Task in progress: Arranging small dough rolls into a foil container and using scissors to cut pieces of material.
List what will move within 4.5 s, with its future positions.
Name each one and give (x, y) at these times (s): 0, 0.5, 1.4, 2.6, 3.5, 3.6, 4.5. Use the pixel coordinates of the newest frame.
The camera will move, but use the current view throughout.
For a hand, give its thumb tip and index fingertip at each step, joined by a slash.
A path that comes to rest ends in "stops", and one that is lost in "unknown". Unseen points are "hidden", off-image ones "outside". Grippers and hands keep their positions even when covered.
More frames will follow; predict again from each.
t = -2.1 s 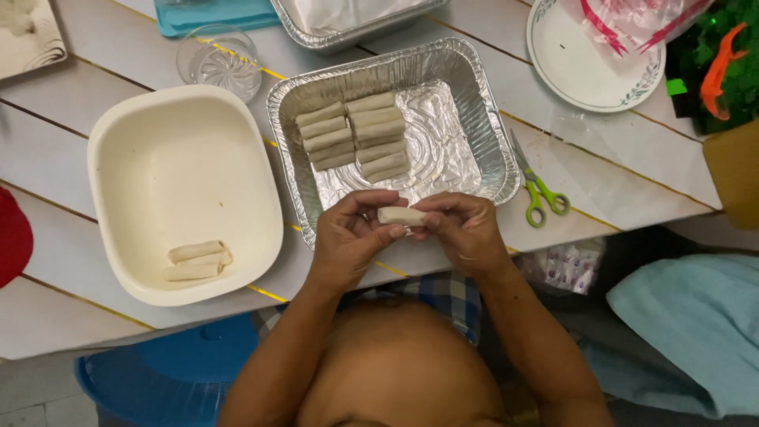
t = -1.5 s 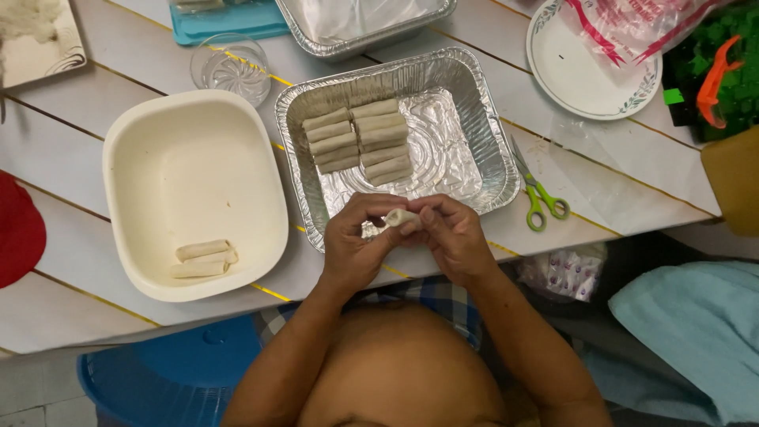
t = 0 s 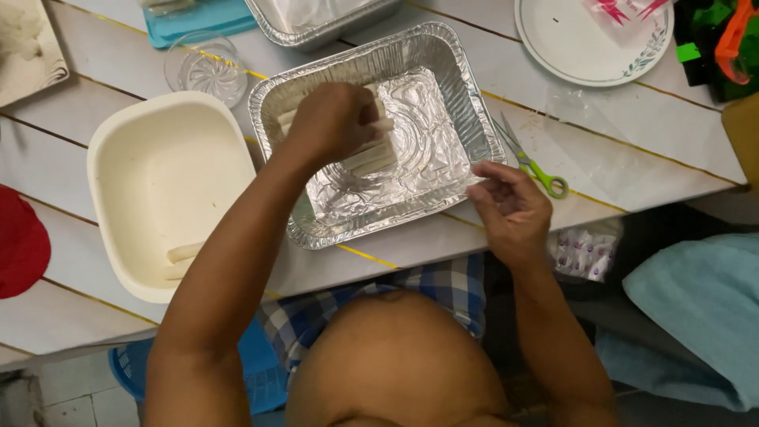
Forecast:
small pale dough roll: (376, 126) (376, 125) (376, 124) (453, 159) (490, 158) (491, 157) (505, 159)
green-handled scissors: (525, 160) (525, 160) (529, 171) (569, 191) (504, 223) (503, 222) (507, 229)
left hand: (376, 137)/(370, 123) (366, 131)/(373, 129) (379, 137)/(375, 120) (463, 168)/(467, 144) (505, 165)/(504, 146) (506, 166)/(506, 147) (511, 168)/(513, 145)
right hand: (470, 186)/(481, 162) (499, 199)/(512, 174) (537, 200)/(547, 185) (550, 211)/(568, 190) (501, 261)/(502, 224) (499, 258)/(501, 223) (508, 268)/(503, 230)

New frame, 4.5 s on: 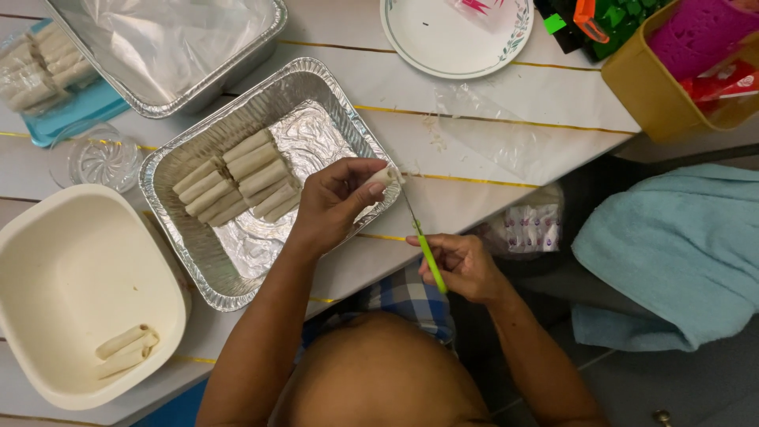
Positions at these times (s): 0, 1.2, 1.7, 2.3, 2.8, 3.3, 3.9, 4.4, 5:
left hand: (384, 188)/(383, 165) (389, 194)/(388, 170) (393, 202)/(385, 168) (388, 189)/(391, 173) (391, 189)/(393, 171) (387, 189)/(392, 174) (387, 185)/(395, 173) (391, 189)/(392, 178) (391, 187)/(393, 180)

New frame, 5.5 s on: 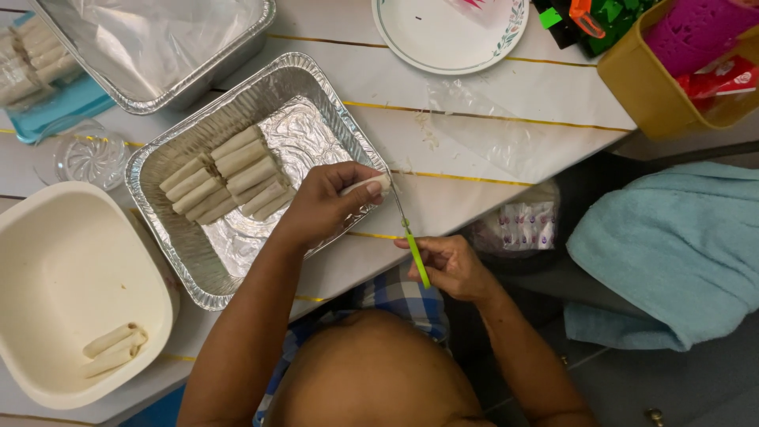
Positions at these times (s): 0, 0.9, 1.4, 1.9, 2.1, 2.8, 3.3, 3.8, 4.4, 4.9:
small pale dough roll: (366, 185) (363, 183) (355, 188) (353, 191) (354, 192) (359, 192) (360, 187) (337, 195) (323, 204) (320, 198)
green-handled scissors: (409, 235) (435, 215) (412, 220) (406, 219) (407, 220) (409, 220) (424, 199) (422, 185) (421, 193) (413, 213)
left hand: (381, 186)/(383, 184) (379, 192)/(378, 168) (366, 193)/(374, 182) (369, 194)/(375, 181) (370, 195)/(376, 182) (376, 194)/(381, 185) (372, 192)/(375, 177) (356, 200)/(347, 180) (335, 204)/(331, 176) (334, 199)/(329, 179)
right hand: (411, 274)/(399, 244) (426, 258)/(422, 216) (417, 248)/(413, 205) (414, 249)/(409, 212) (413, 249)/(411, 211) (419, 249)/(414, 215) (419, 238)/(423, 204) (428, 222)/(432, 186) (416, 227)/(423, 194) (404, 247)/(409, 210)

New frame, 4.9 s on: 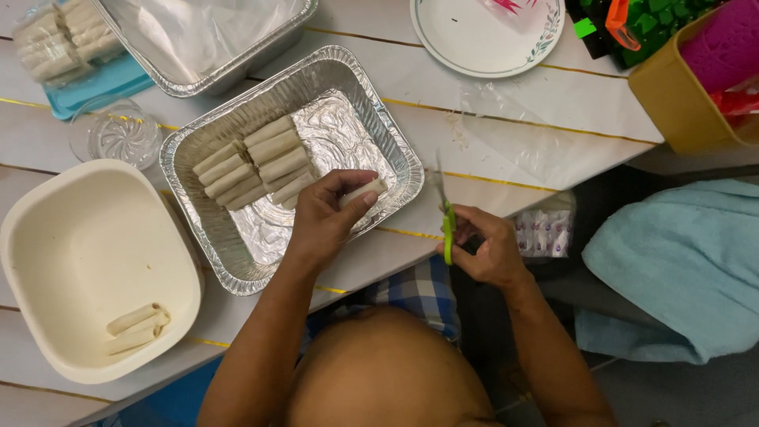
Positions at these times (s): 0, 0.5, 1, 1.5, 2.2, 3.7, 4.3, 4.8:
small pale dough roll: (363, 192) (390, 191) (402, 214) (391, 206) (381, 197) (382, 205) (385, 199) (382, 196)
green-handled scissors: (448, 212) (461, 211) (462, 186) (493, 164) (430, 234) (426, 235) (434, 230) (439, 227)
left hand: (378, 194)/(372, 174) (403, 197)/(397, 171) (417, 221)/(417, 191) (404, 208)/(398, 185) (394, 196)/(392, 181) (401, 204)/(400, 192) (400, 199)/(398, 185) (401, 205)/(391, 180)
right hand: (437, 245)/(444, 209) (441, 252)/(446, 215) (424, 211)/(453, 167) (455, 189)/(475, 160) (424, 273)/(429, 232) (423, 269)/(430, 232) (422, 266)/(426, 232) (431, 265)/(428, 231)

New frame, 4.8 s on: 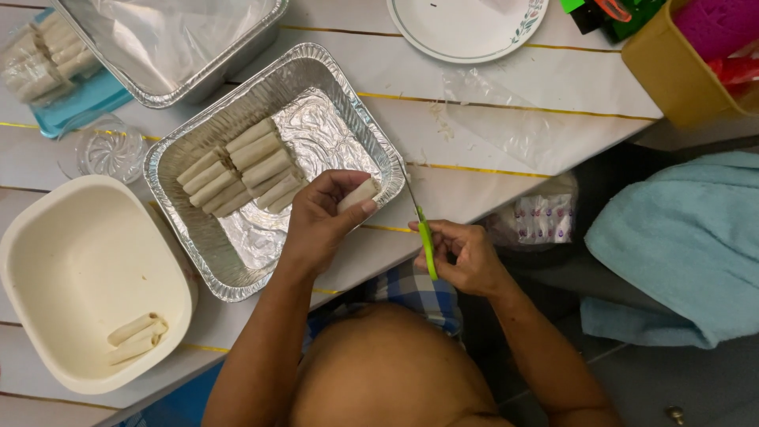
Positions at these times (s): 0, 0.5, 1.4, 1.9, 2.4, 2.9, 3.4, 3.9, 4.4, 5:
green-handled scissors: (423, 223) (413, 232) (411, 233) (411, 232) (421, 225) (443, 198) (429, 217) (407, 225) (429, 218) (416, 234)
left hand: (378, 204)/(367, 178) (379, 205)/(372, 184) (381, 210)/(378, 192) (381, 209)/(378, 192) (378, 202)/(380, 186) (368, 193)/(377, 185) (364, 187)/(374, 180) (365, 193)/(374, 186) (373, 204)/(366, 177) (378, 200)/(374, 180)
right hand: (417, 262)/(413, 227) (410, 276)/(405, 240) (406, 271)/(406, 236) (407, 272)/(405, 237) (413, 261)/(409, 230) (430, 239)/(431, 208) (419, 256)/(423, 217) (410, 257)/(412, 218) (421, 260)/(416, 225) (414, 278)/(403, 250)

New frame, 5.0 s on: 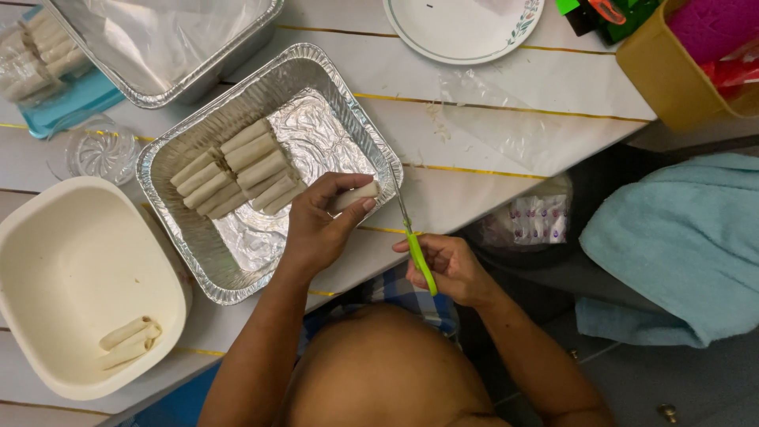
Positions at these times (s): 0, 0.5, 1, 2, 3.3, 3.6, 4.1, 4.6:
small pale dough roll: (355, 196) (355, 194) (358, 191) (380, 191) (335, 181) (321, 183) (312, 197) (299, 215)
green-handled scissors: (412, 235) (406, 237) (404, 239) (418, 239) (450, 187) (440, 188) (453, 145) (446, 144)
left hand: (373, 201)/(369, 181) (375, 200)/(367, 181) (376, 196)/(365, 178) (398, 197)/(391, 179) (324, 161)/(332, 153) (311, 168)/(312, 162) (300, 180)/(304, 177) (289, 213)/(284, 199)
right hand: (410, 279)/(399, 251) (408, 278)/(393, 253) (408, 279)/(391, 256) (415, 278)/(406, 253) (434, 224)/(429, 202) (420, 226)/(425, 199) (473, 170)/(493, 163) (467, 158)/(465, 144)

